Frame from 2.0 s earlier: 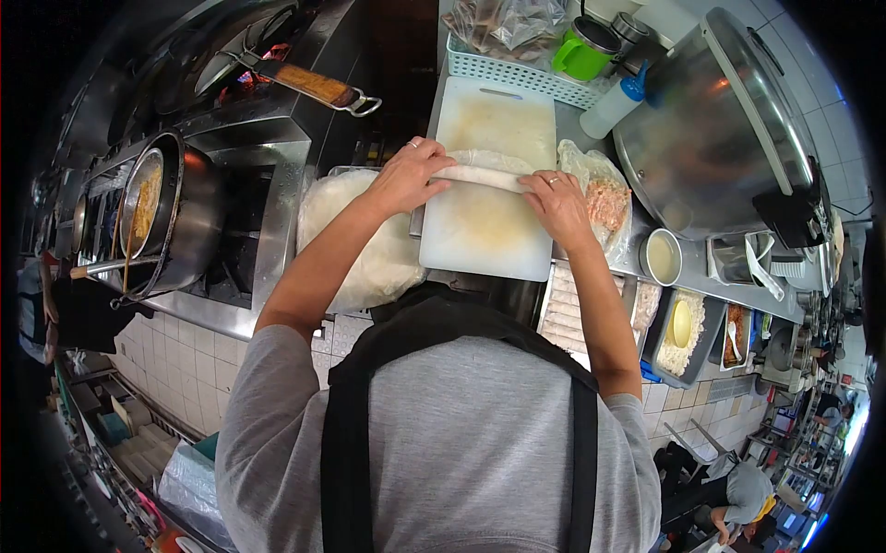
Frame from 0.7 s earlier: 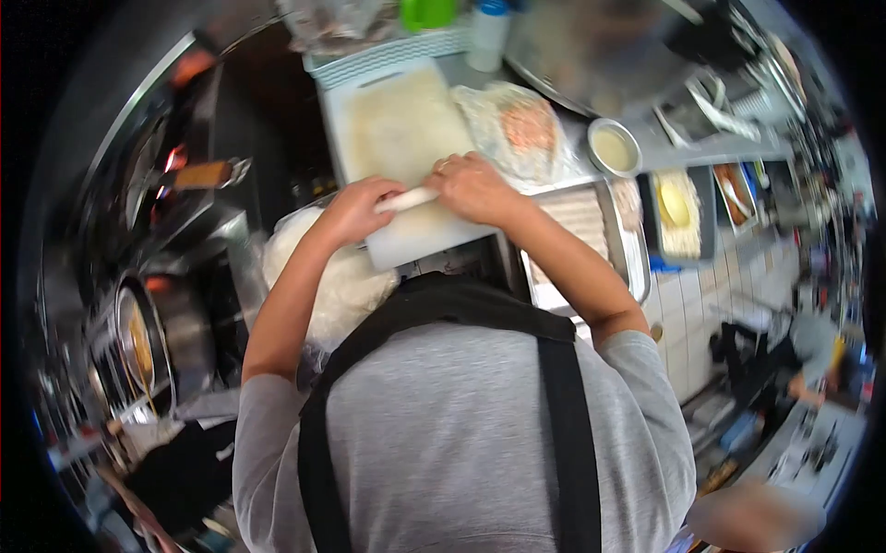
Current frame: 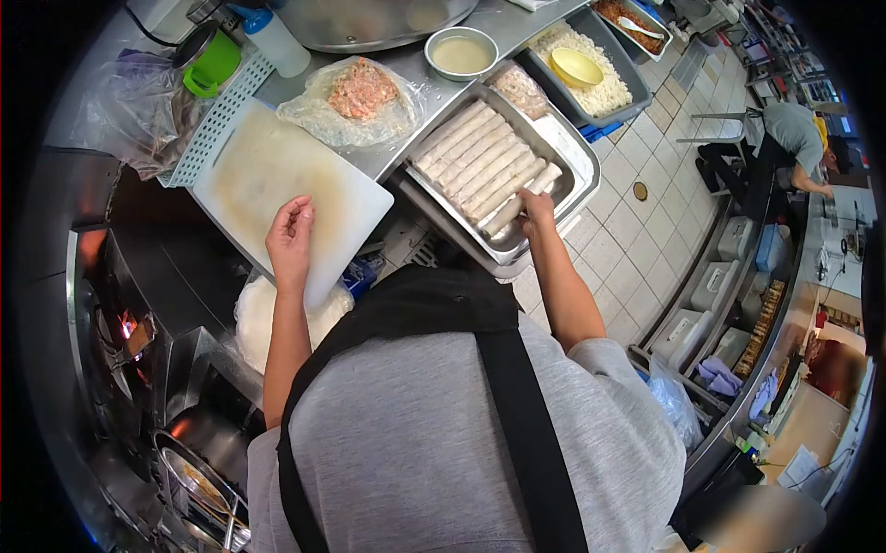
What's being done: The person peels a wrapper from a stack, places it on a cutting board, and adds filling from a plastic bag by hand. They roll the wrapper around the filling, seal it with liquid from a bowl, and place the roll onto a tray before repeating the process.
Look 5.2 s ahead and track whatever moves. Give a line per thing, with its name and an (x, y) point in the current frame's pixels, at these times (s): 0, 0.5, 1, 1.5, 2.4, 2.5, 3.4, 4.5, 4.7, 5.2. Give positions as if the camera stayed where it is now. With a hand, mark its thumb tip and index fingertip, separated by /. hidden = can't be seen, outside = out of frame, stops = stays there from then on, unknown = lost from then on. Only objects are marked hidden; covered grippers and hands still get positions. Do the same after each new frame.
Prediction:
thin round spring roll wrapper: (288, 321) (288, 321) (288, 321) (288, 321) (286, 329) (282, 329) (249, 274) (226, 195) (282, 209) (289, 217)
left hand: (308, 210)/(307, 198) (309, 210)/(309, 200) (282, 252)/(277, 242) (309, 384)/(300, 386) (307, 387)/(305, 383) (302, 384)/(295, 381) (298, 332)/(264, 326) (201, 267)/(192, 252) (283, 279)/(280, 267) (308, 291)/(303, 281)
right hand: (518, 186)/(524, 187) (511, 197)/(515, 189) (506, 195)/(513, 174) (355, 311)/(350, 312) (299, 349)/(298, 344) (290, 343)/(289, 339) (188, 242)/(190, 243) (252, 189)/(233, 170) (343, 211)/(322, 215) (365, 208)/(347, 212)

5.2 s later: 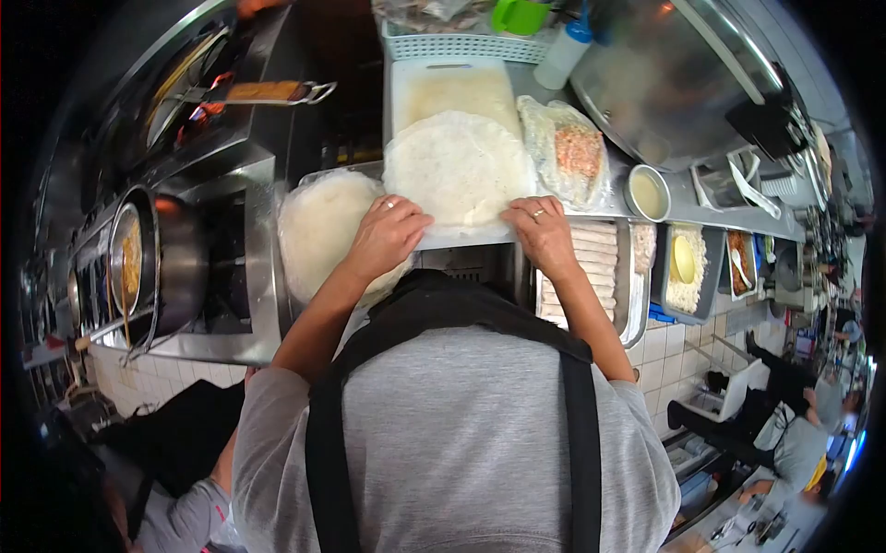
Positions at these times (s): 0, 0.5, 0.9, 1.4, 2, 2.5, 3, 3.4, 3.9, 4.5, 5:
clear plastic bag of filling: (568, 151) (568, 151) (568, 151) (568, 151) (564, 148) (585, 155) (582, 146) (581, 137) (578, 141) (584, 149) (575, 140)
left hand: (420, 233)/(425, 223) (449, 192)/(447, 159) (456, 174)/(440, 134) (417, 191)/(408, 163) (524, 138)/(522, 135) (584, 130)/(587, 134) (597, 121)/(596, 140) (601, 140)/(594, 134) (600, 145)/(594, 139) (594, 144)/(595, 146) (589, 136)/(578, 140)
right hand: (518, 226)/(509, 216) (627, 197)/(644, 181) (628, 198)/(646, 193) (426, 158)/(428, 130) (587, 166)/(595, 154) (618, 153)/(611, 146) (590, 154)/(601, 144) (592, 143)/(608, 135) (594, 159)/(608, 150) (614, 168)/(619, 165) (616, 157)/(606, 153)

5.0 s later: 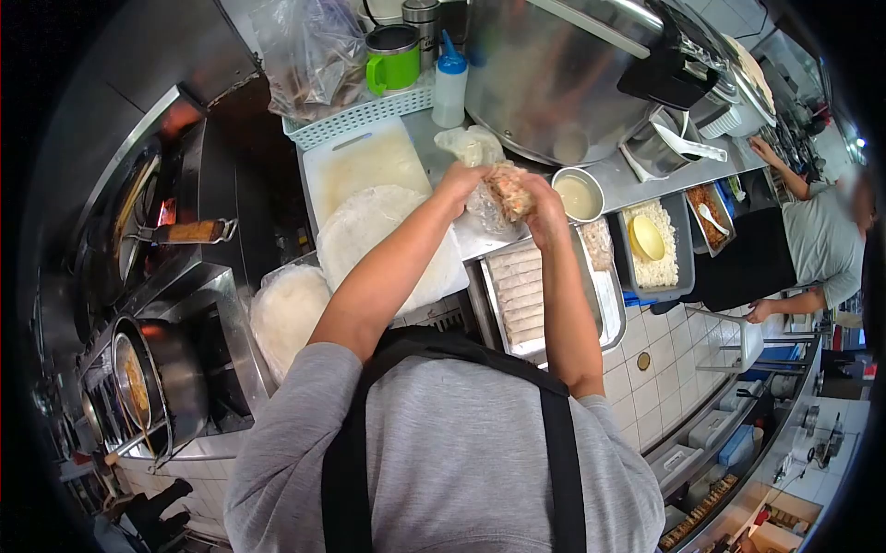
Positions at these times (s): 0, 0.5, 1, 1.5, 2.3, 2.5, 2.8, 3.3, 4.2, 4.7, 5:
portion of pink filling: (514, 195) (510, 193) (537, 211) (399, 239) (376, 265) (377, 262) (372, 265) (356, 273) (370, 264) (387, 258) (394, 256)
left hand: (494, 164)/(489, 170) (496, 178)/(492, 171) (462, 163)/(447, 150) (361, 318)/(362, 306) (377, 283)/(366, 252) (367, 282)/(358, 256) (367, 278)/(361, 259) (347, 286)/(342, 275) (360, 282)/(358, 257) (384, 270)/(382, 243) (394, 264)/(393, 242)
right hand: (525, 176)/(515, 174) (489, 194)/(501, 189) (553, 180)/(538, 202) (373, 209)/(382, 220) (390, 269)/(376, 252) (399, 268)/(387, 249) (380, 271)/(372, 262) (369, 276)/(365, 269) (378, 274)/(371, 258) (401, 262)/(394, 247) (412, 253)/(405, 240)

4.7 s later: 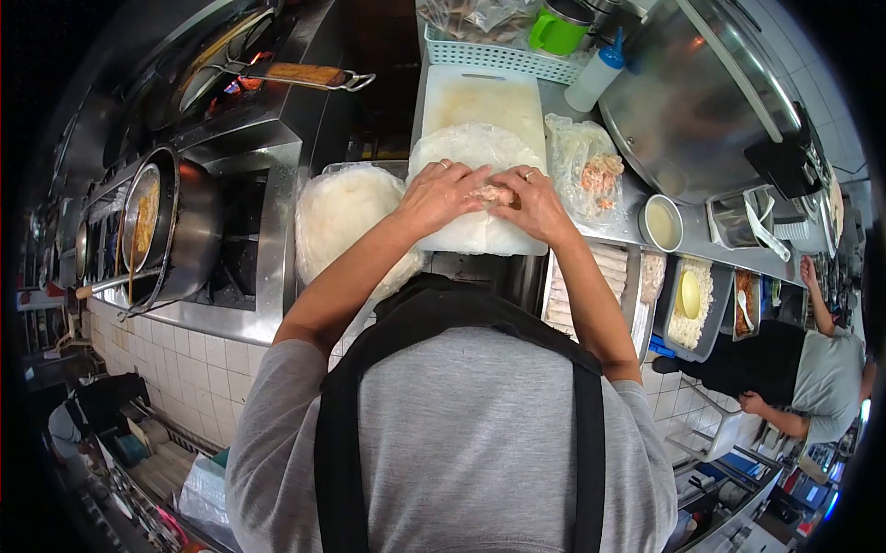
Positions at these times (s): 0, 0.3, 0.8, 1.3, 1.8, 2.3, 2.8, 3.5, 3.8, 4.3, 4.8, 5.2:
portion of pink filling: (485, 194) (494, 194) (501, 196) (490, 194) (493, 195) (487, 196) (482, 195) (464, 194) (462, 196) (461, 197) (478, 196) (492, 197)
left hand: (477, 203)/(487, 177) (489, 202)/(497, 181) (496, 209)/(504, 184) (514, 207)/(522, 188) (490, 203)/(492, 164) (444, 209)/(444, 180) (436, 209)/(437, 182) (446, 205)/(448, 183) (434, 207)/(436, 189) (427, 205)/(427, 181) (459, 210)/(466, 188) (479, 213)/(484, 187)
right hand: (497, 203)/(497, 186) (514, 199)/(515, 184) (522, 198)/(525, 186) (528, 206)/(532, 193) (541, 215)/(557, 208) (596, 193)/(599, 186) (614, 185)/(617, 180) (463, 207)/(462, 186) (468, 209)/(467, 190) (456, 205)/(453, 187) (501, 205)/(497, 190) (566, 197)/(566, 184)

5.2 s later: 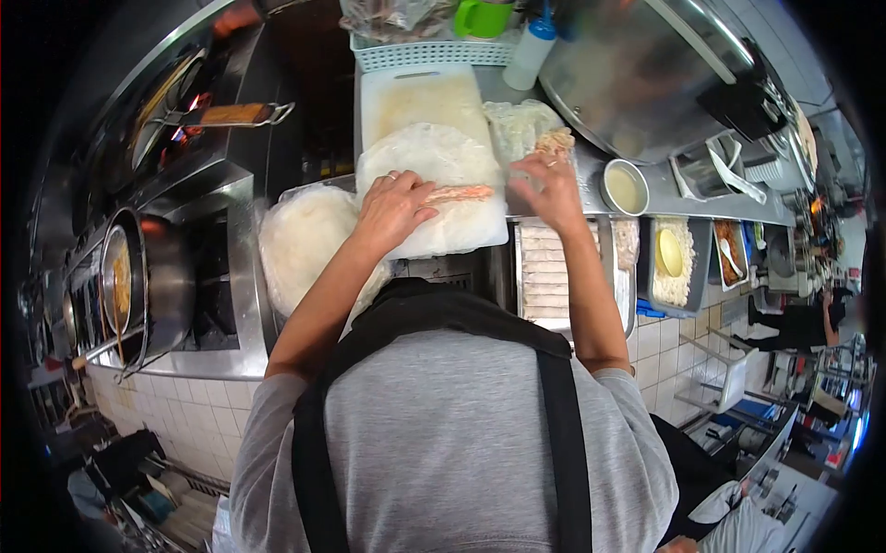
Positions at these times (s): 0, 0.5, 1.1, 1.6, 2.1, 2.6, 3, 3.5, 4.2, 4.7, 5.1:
right hand: (515, 180)/(513, 167) (550, 167)/(555, 159) (564, 173)/(567, 167) (556, 168)/(562, 164) (554, 171)/(560, 165) (558, 173)/(565, 166) (493, 191)/(498, 174) (482, 200)/(484, 181) (473, 205)/(469, 186) (478, 248)/(463, 222) (466, 220)/(465, 214)

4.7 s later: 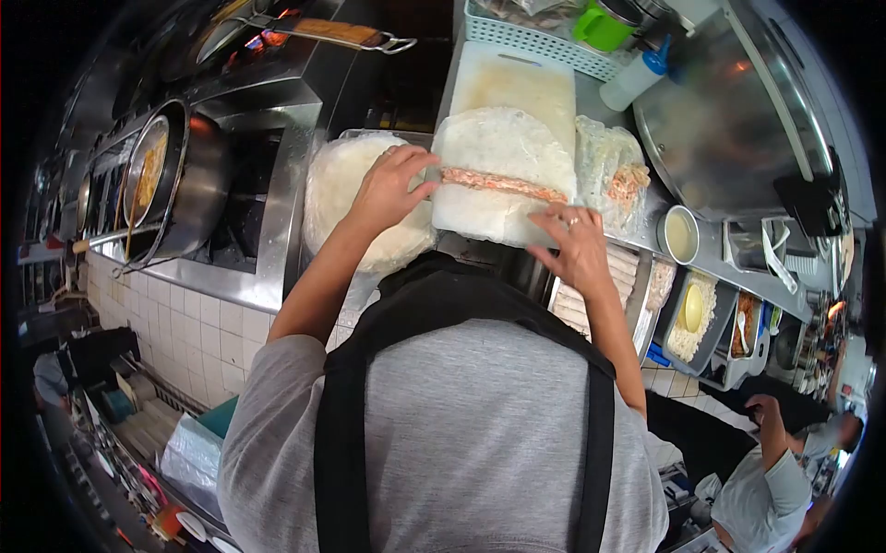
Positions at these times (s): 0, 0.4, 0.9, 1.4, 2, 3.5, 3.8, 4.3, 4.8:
thin round spring roll wrapper: (503, 173) (501, 164) (501, 147) (502, 147) (500, 151) (498, 157) (498, 157) (502, 160) (500, 165)
left hand: (433, 186)/(434, 165) (463, 225)/(463, 203) (459, 143)/(454, 139) (484, 167)/(492, 154) (489, 178)/(493, 163) (513, 186)/(518, 175) (506, 187)/(511, 174) (476, 185)/(480, 170) (464, 190)/(467, 176)
right hand: (538, 246)/(534, 217) (537, 216)/(539, 210) (545, 140)/(551, 133) (524, 165)/(522, 154) (512, 174)/(506, 157) (538, 192)/(540, 174) (543, 194)/(544, 177) (540, 197)/(542, 181) (519, 199)/(515, 182)

